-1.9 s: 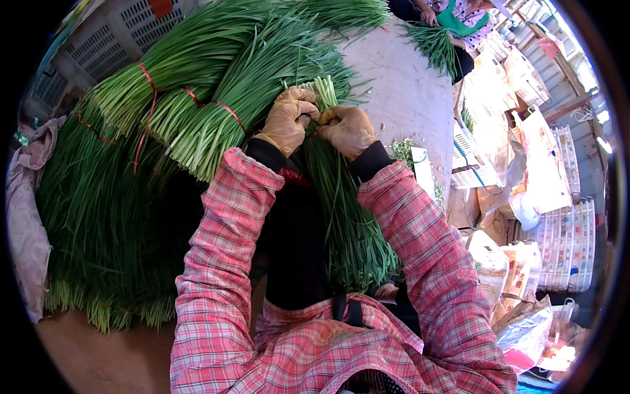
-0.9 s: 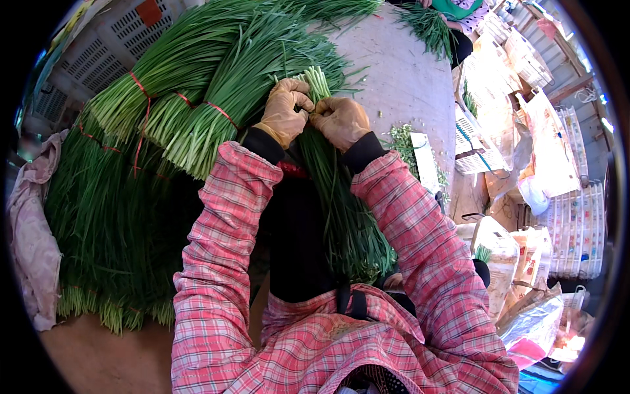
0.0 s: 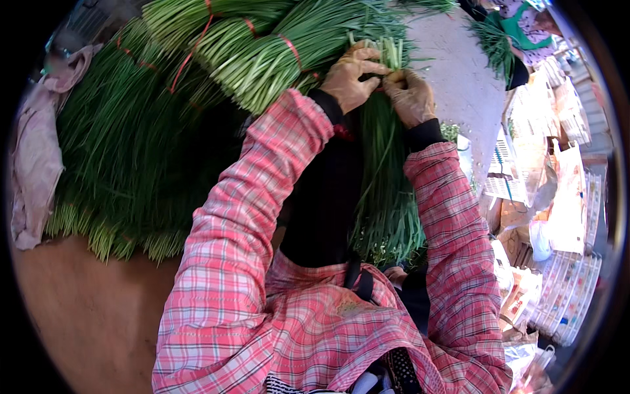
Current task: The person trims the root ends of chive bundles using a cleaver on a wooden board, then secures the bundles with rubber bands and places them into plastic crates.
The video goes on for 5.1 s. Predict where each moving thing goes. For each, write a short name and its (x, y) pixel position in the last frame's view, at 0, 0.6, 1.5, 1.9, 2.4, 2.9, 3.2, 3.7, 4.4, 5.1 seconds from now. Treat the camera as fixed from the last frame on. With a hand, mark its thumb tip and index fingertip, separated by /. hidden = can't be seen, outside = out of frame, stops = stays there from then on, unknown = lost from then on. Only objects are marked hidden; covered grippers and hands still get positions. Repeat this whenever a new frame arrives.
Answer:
tied chive bundle: (384, 153) (382, 150) (390, 150) (396, 148) (403, 148) (409, 148) (393, 147) (441, 259) (455, 263) (472, 335)
left hand: (376, 83)/(386, 72) (368, 84)/(379, 73) (394, 131)/(408, 109) (395, 128)/(409, 108) (398, 127)/(414, 106) (368, 121)/(349, 91) (386, 104)/(376, 96) (416, 242)/(413, 192) (435, 257)/(475, 230) (474, 297)/(506, 298)
right hand: (383, 81)/(387, 84) (378, 82)/(382, 84) (374, 41)/(378, 46) (392, 68)/(385, 55) (427, 22)/(425, 22) (450, 198)/(453, 196) (376, 146)/(408, 114) (460, 249)/(510, 206) (468, 277)/(410, 279) (446, 340)/(450, 330)

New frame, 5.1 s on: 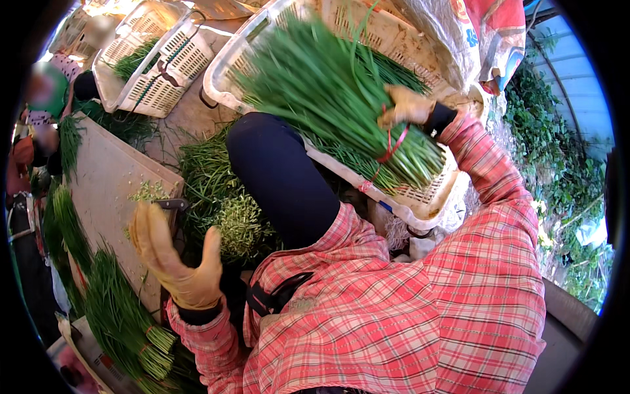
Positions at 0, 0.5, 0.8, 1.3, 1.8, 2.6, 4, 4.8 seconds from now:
tied chive bundle: (340, 103) (328, 105) (333, 80) stops
tied chive bundle: hidden hidden hidden (218, 384) outside (160, 371) (149, 309) (152, 303)
cleaver with black handle: (162, 205) (162, 205) (162, 205) (162, 205) (162, 205) (154, 188) (159, 248) (146, 237)
left hand: (200, 229)/(155, 204) (181, 291)/(148, 282) (200, 336)/(176, 342) (277, 374)/(278, 377) (196, 380)/(185, 392) (164, 374)/(136, 379) (167, 260)/(144, 257) (166, 257)/(145, 253)
right hand: (376, 124)/(371, 100) (360, 178)/(369, 143) (374, 148)/(381, 129) (293, 35)/(298, 37) (218, 180)/(216, 179) (179, 189)/(160, 169) (201, 265)/(178, 247) (163, 243)/(165, 242)

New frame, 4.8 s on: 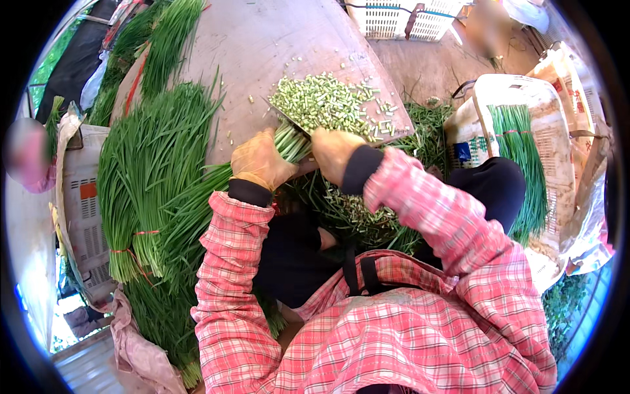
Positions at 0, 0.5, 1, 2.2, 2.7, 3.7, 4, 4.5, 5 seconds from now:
tied chive bundle: (219, 187) (206, 203) (231, 295) (173, 280) (141, 187) (135, 182) stops
tied chive bundle: hidden hidden hidden hidden (157, 300) (178, 289) (168, 284) (179, 353) (205, 237)
cleaver with black handle: (295, 124) (348, 109) (352, 119) (368, 130) stops
left hand: (303, 167)/(274, 137) (269, 189)/(239, 138) (285, 293)/(248, 231) (123, 282)/(116, 241) (117, 216)/(142, 200) (187, 259)/(162, 261) (165, 264)/(153, 267) (157, 370)/(144, 370) (244, 203)/(199, 158)
right hand: (321, 153)/(322, 153) (352, 124)/(350, 119) (347, 144)/(346, 119) (385, 196)/(383, 191) (396, 194)/(392, 197) (372, 239)/(371, 233) (382, 236)/(378, 233) (386, 186)/(385, 183) (373, 163)/(398, 115)

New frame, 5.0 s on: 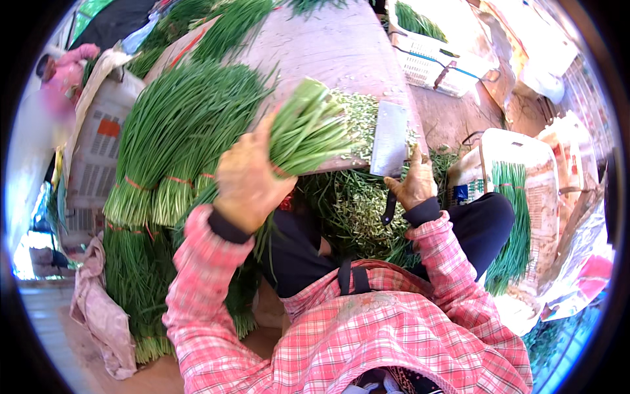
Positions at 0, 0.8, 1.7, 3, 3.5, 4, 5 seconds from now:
tied chive bundle: (246, 187) (267, 168) (279, 164) (277, 180) (317, 228) (353, 273) (389, 262)
cleaver with black handle: (390, 150) (360, 152) (333, 120) (339, 121) (371, 124) stops
left hand: (283, 175)/(262, 121) (325, 170)/(318, 133) (332, 167)/(320, 140) (323, 177)/(312, 127) (321, 217)/(322, 159) (367, 245)/(356, 198) (380, 260)/(373, 216)
right hand: (387, 179)/(416, 144) (386, 200)/(387, 181) (350, 161)/(352, 161) (350, 148)/(353, 144) (373, 172)/(372, 121) (366, 173)/(366, 154) (381, 208)/(380, 201)

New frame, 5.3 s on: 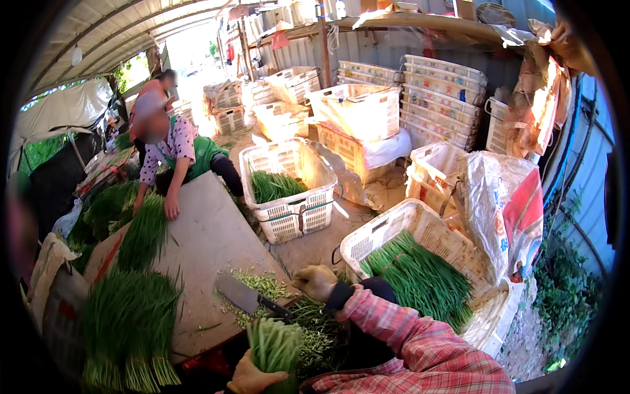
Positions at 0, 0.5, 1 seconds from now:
tied chive bundle: (276, 364) (249, 319) (353, 224)
left hand: (281, 373)/(272, 347) (261, 319)/(233, 276) (371, 225)/(360, 186)
right hand: (291, 290)/(287, 285) (300, 350)/(295, 310) (412, 254)/(377, 282)

